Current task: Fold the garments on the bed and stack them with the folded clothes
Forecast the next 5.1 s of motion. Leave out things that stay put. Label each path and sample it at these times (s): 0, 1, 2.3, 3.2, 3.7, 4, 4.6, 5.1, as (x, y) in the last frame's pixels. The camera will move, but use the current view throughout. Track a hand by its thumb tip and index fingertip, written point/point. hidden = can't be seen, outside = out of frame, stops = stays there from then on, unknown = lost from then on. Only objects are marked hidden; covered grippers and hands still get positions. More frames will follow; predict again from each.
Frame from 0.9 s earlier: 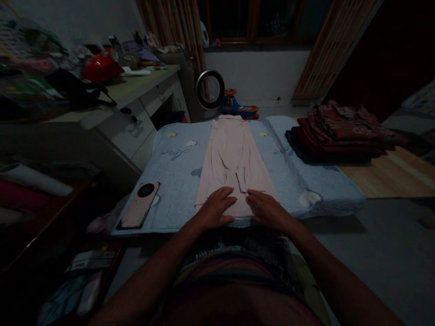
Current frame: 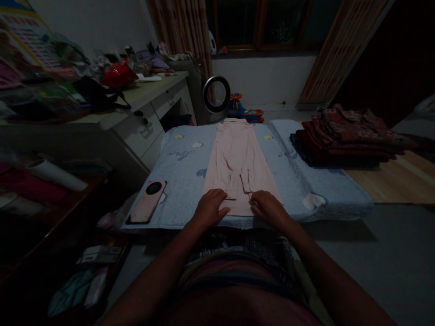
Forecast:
pink collared shirt: (239, 167) (238, 167) (237, 166) (236, 157) (237, 146) (237, 148) (236, 142) (236, 143)
left hand: (228, 208)/(228, 199) (226, 201)/(230, 200) (239, 213)/(239, 208) (232, 196)/(237, 195) (231, 141)/(235, 143) (232, 137)/(235, 137) (238, 155)/(240, 149) (241, 161)/(240, 153)
right hand: (254, 206)/(252, 204) (250, 196)/(249, 198) (253, 206)/(250, 204) (257, 191)/(251, 191) (255, 142)/(252, 143) unknown

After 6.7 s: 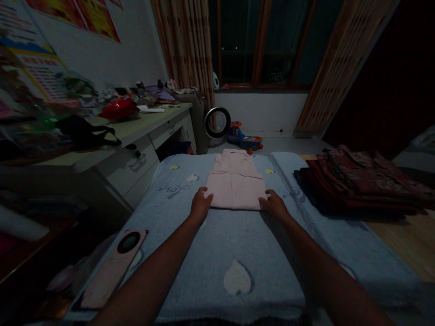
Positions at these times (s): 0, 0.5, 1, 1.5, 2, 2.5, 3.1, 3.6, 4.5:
pink collared shirt: (235, 182) (236, 183) (235, 184) (235, 181) (236, 183) (236, 170) (237, 155) (236, 162) (235, 160)
left hand: (211, 195)/(209, 189) (214, 196)/(210, 188) (213, 200)/(213, 193) (230, 212)/(235, 198) (222, 206)/(233, 199) (207, 187)/(211, 183) (217, 139)/(218, 139) (220, 159)/(218, 151) (226, 157)/(225, 156)
right hand: (261, 198)/(264, 193) (261, 198)/(266, 196) (264, 200)/(265, 202) (249, 210)/(250, 195) (265, 209)/(252, 200) (268, 182)/(263, 179) (258, 143)/(256, 143) (252, 161)/(253, 158) (248, 160)/(248, 158)

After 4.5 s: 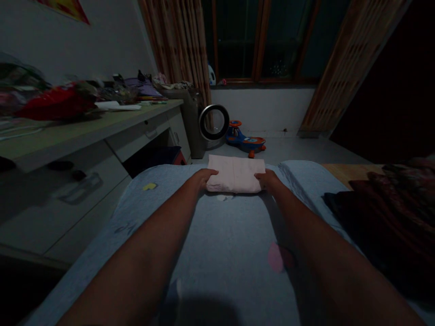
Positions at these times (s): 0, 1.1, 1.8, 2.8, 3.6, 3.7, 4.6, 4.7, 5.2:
pink collared shirt: (235, 175) (244, 290) (242, 291) (244, 283) (241, 283) (243, 289) outside stops
left hand: (222, 172)/(221, 170) (186, 314)/(181, 274) (268, 311)/(258, 264) (241, 293)/(245, 259) (211, 250)/(206, 236) (212, 254)/(210, 246) outside outside outside
right hand: (253, 174)/(254, 171) (315, 320)/(309, 292) (310, 316)/(302, 305) (249, 288)/(248, 254) (272, 242)/(279, 228) (272, 246)/(275, 238) outside (346, 324)/(310, 298) outside/(253, 313)

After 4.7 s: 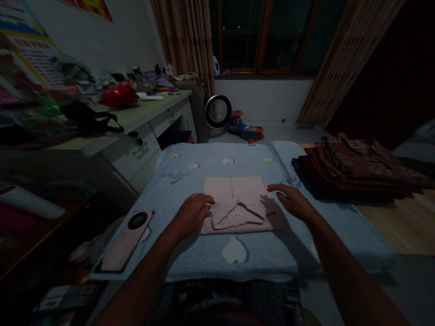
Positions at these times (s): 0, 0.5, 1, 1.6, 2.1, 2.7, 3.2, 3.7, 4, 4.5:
pink collared shirt: (238, 204) (238, 204) (238, 204) (238, 204) (236, 205) (241, 197) (230, 186) (231, 186) (232, 185) (237, 202)
left hand: (205, 209)/(215, 206) (222, 211)/(228, 206) (231, 192)/(234, 183) (232, 199)/(225, 187) (233, 184)/(232, 179) (233, 180)/(235, 178) (221, 195)/(223, 193) (202, 174)/(197, 169) (211, 172)/(209, 170) (207, 201)/(208, 198)
right hand: (277, 194)/(266, 191) (247, 211)/(241, 205) (238, 190)/(235, 181) (248, 192)/(257, 184) (269, 207)/(277, 206) (276, 191)/(275, 189) (273, 159)/(274, 159) (252, 201)/(261, 198) (243, 195)/(246, 191) (275, 202)/(277, 189)

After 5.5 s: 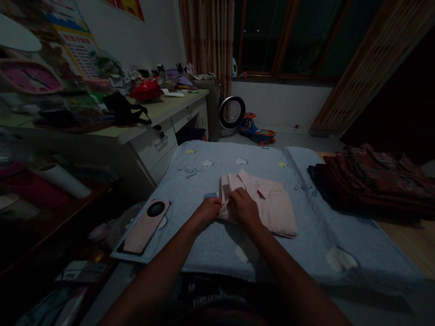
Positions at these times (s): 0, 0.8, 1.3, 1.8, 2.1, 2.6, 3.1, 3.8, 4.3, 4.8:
left hand: (224, 207)/(223, 210) (223, 219)/(224, 220) (225, 212)/(224, 209) (228, 211)/(229, 212) (226, 209)/(225, 215) (223, 205)/(227, 191) (241, 193)/(241, 185) (263, 176)/(263, 175) (279, 196)/(278, 191) (284, 200)/(288, 203)
right hand: (232, 201)/(228, 200) (225, 205)/(222, 198) (242, 184)/(243, 173) (234, 190)/(230, 186) (232, 181)/(230, 180) (260, 180)/(262, 172) (281, 191)/(281, 187) (284, 193)/(286, 188) (296, 210)/(295, 207) unknown

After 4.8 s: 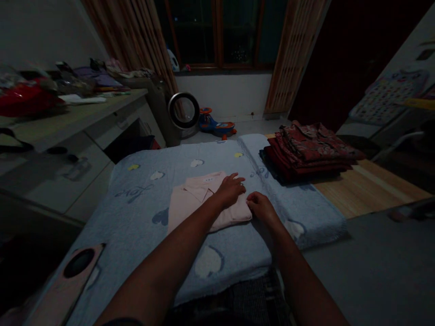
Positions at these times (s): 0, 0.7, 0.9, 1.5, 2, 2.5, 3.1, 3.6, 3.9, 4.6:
left hand: (240, 191)/(245, 192) (236, 185)/(234, 179) (230, 180)/(234, 177) (233, 177)/(235, 175) (202, 179)/(200, 179) (201, 179)/(200, 177) (210, 192)/(208, 184) (186, 191)/(187, 191) (192, 186)/(192, 184) (179, 188)/(181, 191)

